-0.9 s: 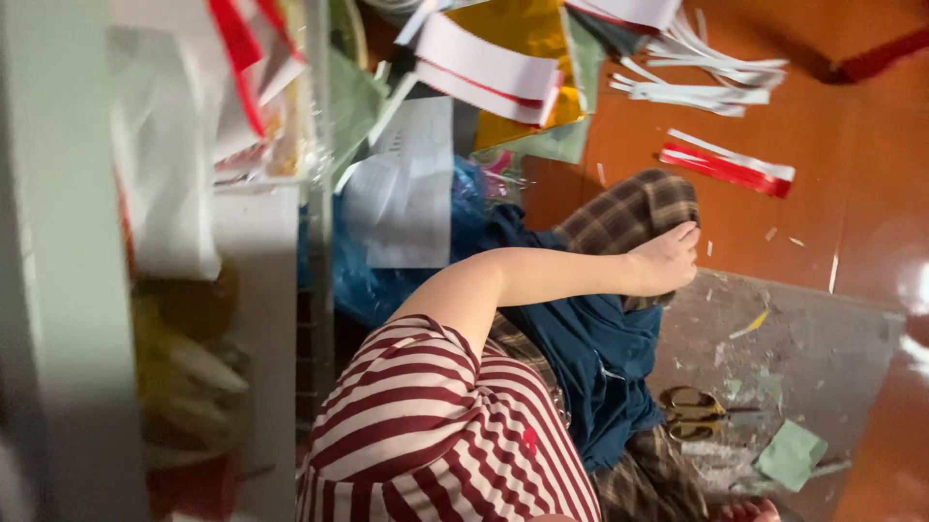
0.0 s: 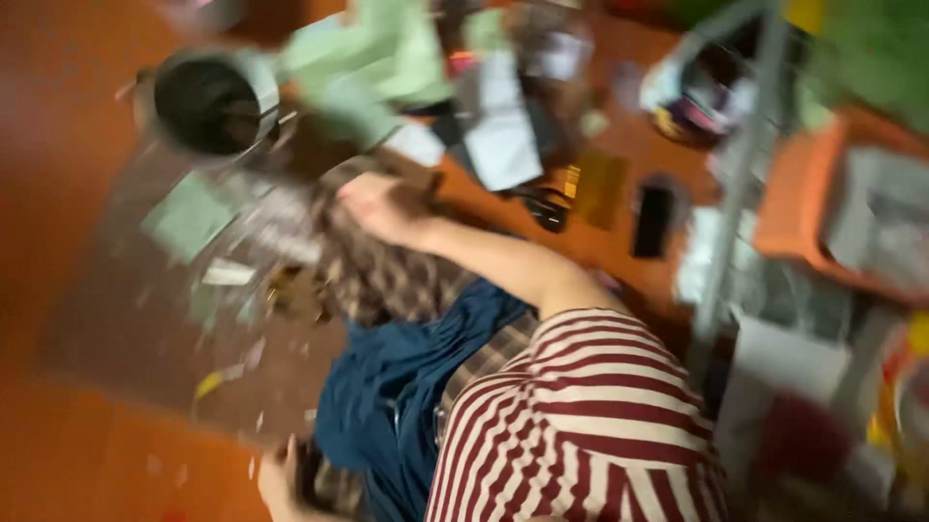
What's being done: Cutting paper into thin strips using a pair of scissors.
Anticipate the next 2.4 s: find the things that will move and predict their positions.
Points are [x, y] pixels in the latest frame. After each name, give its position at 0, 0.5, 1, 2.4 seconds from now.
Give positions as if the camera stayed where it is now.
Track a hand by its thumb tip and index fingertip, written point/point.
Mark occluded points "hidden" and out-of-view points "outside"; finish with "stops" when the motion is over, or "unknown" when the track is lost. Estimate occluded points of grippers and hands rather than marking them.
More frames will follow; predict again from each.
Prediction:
white paper sheet: [502, 128] [502, 128] [502, 128] [431, 161]
black paper sheet: [537, 130] [537, 130] [537, 130] [453, 149]
right hand: [349, 198]/[348, 195] [301, 225]/[300, 221] [338, 206]/[333, 202] [415, 205]/[433, 166]

